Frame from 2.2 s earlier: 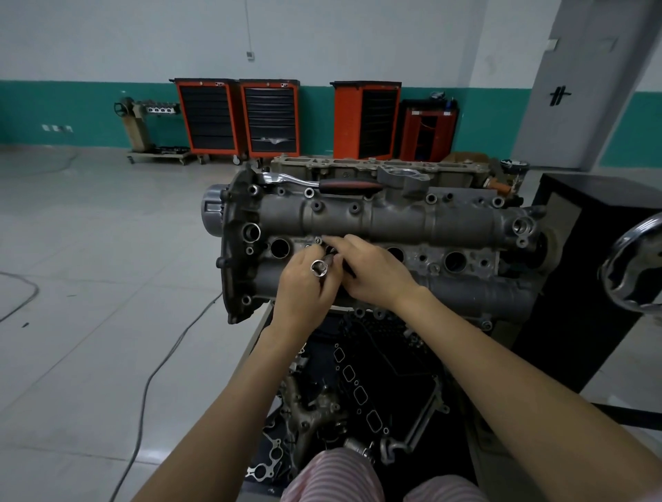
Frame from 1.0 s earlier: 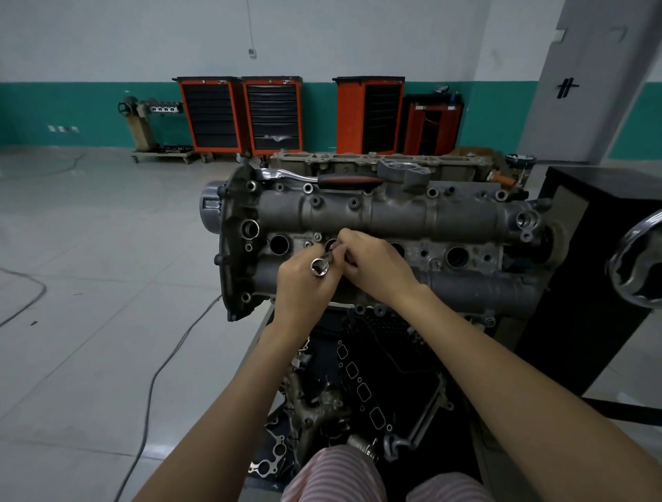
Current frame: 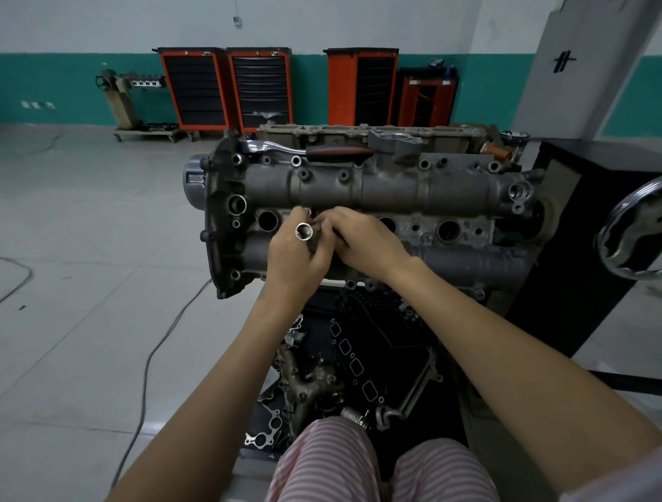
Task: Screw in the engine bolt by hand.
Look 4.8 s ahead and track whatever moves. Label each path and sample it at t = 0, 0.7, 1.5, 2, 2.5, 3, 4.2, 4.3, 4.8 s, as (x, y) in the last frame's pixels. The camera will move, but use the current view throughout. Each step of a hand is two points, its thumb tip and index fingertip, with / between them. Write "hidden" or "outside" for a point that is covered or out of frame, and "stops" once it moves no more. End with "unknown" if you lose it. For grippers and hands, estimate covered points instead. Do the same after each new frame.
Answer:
left hand: (325, 219)/(312, 235) (326, 220)/(312, 235) (332, 217)/(314, 245) (329, 218)/(313, 241) (323, 220)/(312, 233) (320, 223)/(314, 235) (327, 218)/(314, 244) (324, 220)/(315, 237) (334, 219)/(316, 222)
right hand: (328, 232)/(320, 225) (327, 229)/(323, 223) (326, 228)/(332, 225) (328, 229)/(327, 221) (327, 233)/(316, 216) (323, 234)/(311, 208) (326, 230)/(330, 224) stops

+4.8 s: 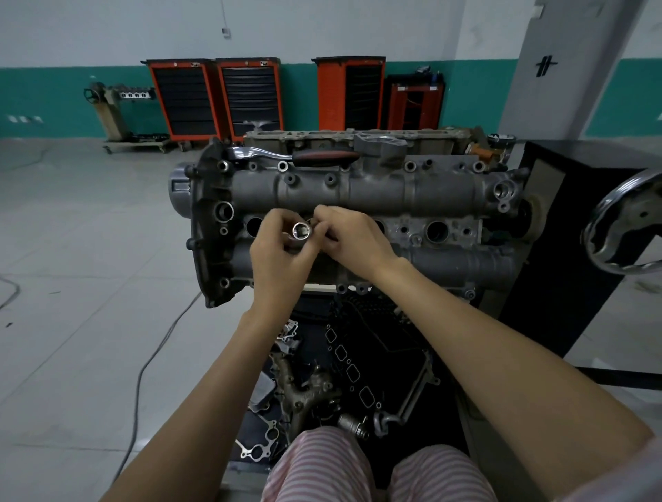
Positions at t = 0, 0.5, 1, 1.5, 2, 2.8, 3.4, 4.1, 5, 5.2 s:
chrome socket extension bar: (302, 231) (287, 232) (292, 237) (286, 230) (296, 237) (296, 233) (296, 236) (297, 233) (296, 236) (293, 237)
left hand: (322, 223)/(303, 226) (302, 232)/(304, 211) (317, 216)/(295, 247) (317, 219)/(295, 235) (317, 226)/(300, 239) (315, 228)/(304, 238) (315, 226)/(304, 241) (313, 225)/(302, 239) (317, 221)/(303, 250) (311, 228)/(303, 239)
right hand: (314, 233)/(321, 230) (315, 237)/(303, 216) (317, 234)/(315, 227) (301, 240)/(311, 224) (311, 232)/(317, 223) (313, 231)/(323, 229) (312, 232)/(320, 226) (314, 230)/(323, 227) (315, 234)/(324, 233) (308, 233)/(319, 222)

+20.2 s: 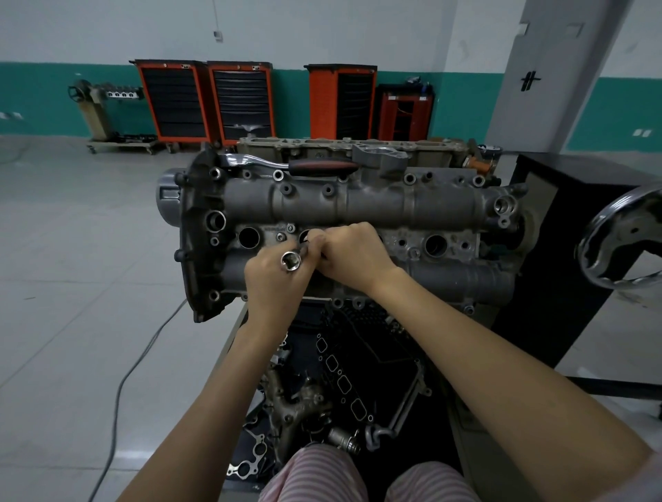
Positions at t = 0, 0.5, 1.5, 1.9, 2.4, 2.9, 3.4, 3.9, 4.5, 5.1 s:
left hand: (317, 235)/(297, 271) (315, 238)/(299, 266) (306, 238)/(298, 263) (316, 237)/(301, 267) (311, 240)/(299, 258) (308, 239)/(303, 257) (315, 235)/(297, 265) (313, 239)/(300, 256) (312, 242)/(302, 265) (312, 236)/(290, 272)
right hand: (310, 242)/(321, 250) (316, 253)/(321, 246) (304, 244)/(320, 243) (313, 242)/(324, 251) (311, 244)/(320, 240) (308, 243)/(321, 242) (312, 251)/(320, 248) (320, 255)/(322, 249) (312, 245)/(319, 239) (310, 245)/(322, 251)

